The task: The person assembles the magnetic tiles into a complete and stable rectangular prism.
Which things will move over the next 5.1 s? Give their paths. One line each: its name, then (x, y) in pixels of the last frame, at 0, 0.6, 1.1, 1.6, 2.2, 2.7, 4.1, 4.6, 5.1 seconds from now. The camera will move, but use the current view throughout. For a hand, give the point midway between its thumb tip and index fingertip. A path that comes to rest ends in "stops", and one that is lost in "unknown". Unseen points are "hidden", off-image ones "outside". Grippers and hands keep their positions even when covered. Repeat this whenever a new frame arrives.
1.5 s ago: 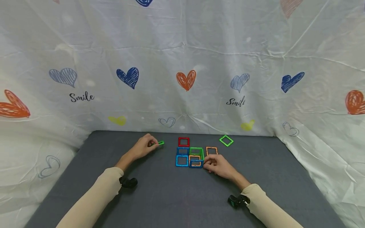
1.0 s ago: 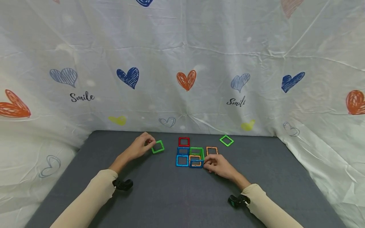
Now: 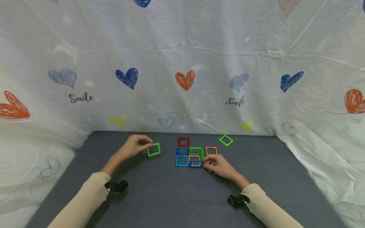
green square magnetic tile: (154, 149) (154, 150) (161, 157) (169, 162) (176, 163) (181, 164) stops
left hand: (151, 146) (151, 147) (158, 154) (166, 159) (174, 160) (178, 161) (176, 163) (177, 163) (187, 163)

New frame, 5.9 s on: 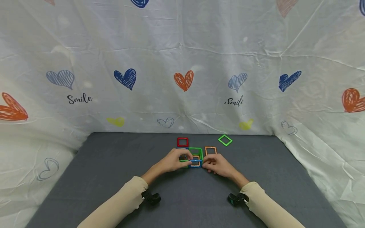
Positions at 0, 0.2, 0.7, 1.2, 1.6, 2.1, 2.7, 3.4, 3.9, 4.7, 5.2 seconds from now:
left hand: (191, 163) (191, 163) (191, 163) (188, 162) (181, 160) (166, 154) (162, 147) (172, 143) (179, 144) stops

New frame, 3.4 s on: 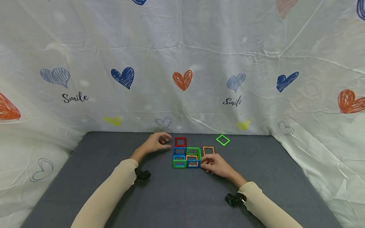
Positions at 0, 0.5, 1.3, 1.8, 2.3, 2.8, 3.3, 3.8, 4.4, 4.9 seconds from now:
red and green square magnetic tile: (180, 142) (180, 142) (181, 142) (179, 142) (172, 140) (165, 140) (160, 141) (158, 144) (158, 152) (160, 157)
left hand: (170, 143) (176, 143) (179, 146) (176, 146) (169, 141) (161, 138) (155, 138) (153, 141) (151, 150) (154, 155)

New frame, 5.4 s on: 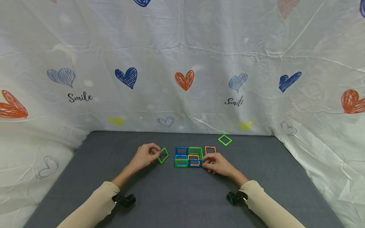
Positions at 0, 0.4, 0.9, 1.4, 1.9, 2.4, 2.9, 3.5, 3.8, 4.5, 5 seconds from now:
red and green square magnetic tile: (163, 155) (168, 156) (171, 156) (173, 157) stops
left hand: (159, 153) (164, 153) (167, 154) (171, 155) (173, 155) (174, 155) (175, 155) (172, 155) (172, 157) stops

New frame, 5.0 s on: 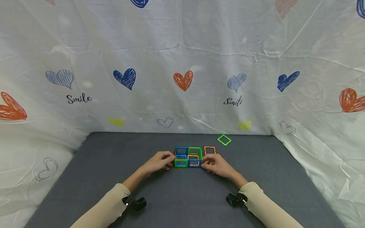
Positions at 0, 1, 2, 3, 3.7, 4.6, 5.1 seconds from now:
right hand: (200, 166) (199, 168) (198, 166) (211, 156) (210, 156) (212, 158) (216, 157)

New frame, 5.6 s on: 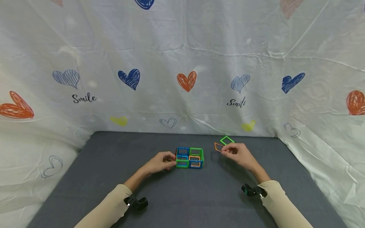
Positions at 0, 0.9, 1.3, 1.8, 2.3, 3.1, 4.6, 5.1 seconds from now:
orange square magnetic tile: (220, 148) (206, 150) (200, 152) (197, 153) stops
right hand: (221, 153) (206, 156) (199, 158) (196, 160) (197, 160) (210, 153) (226, 144) (224, 144)

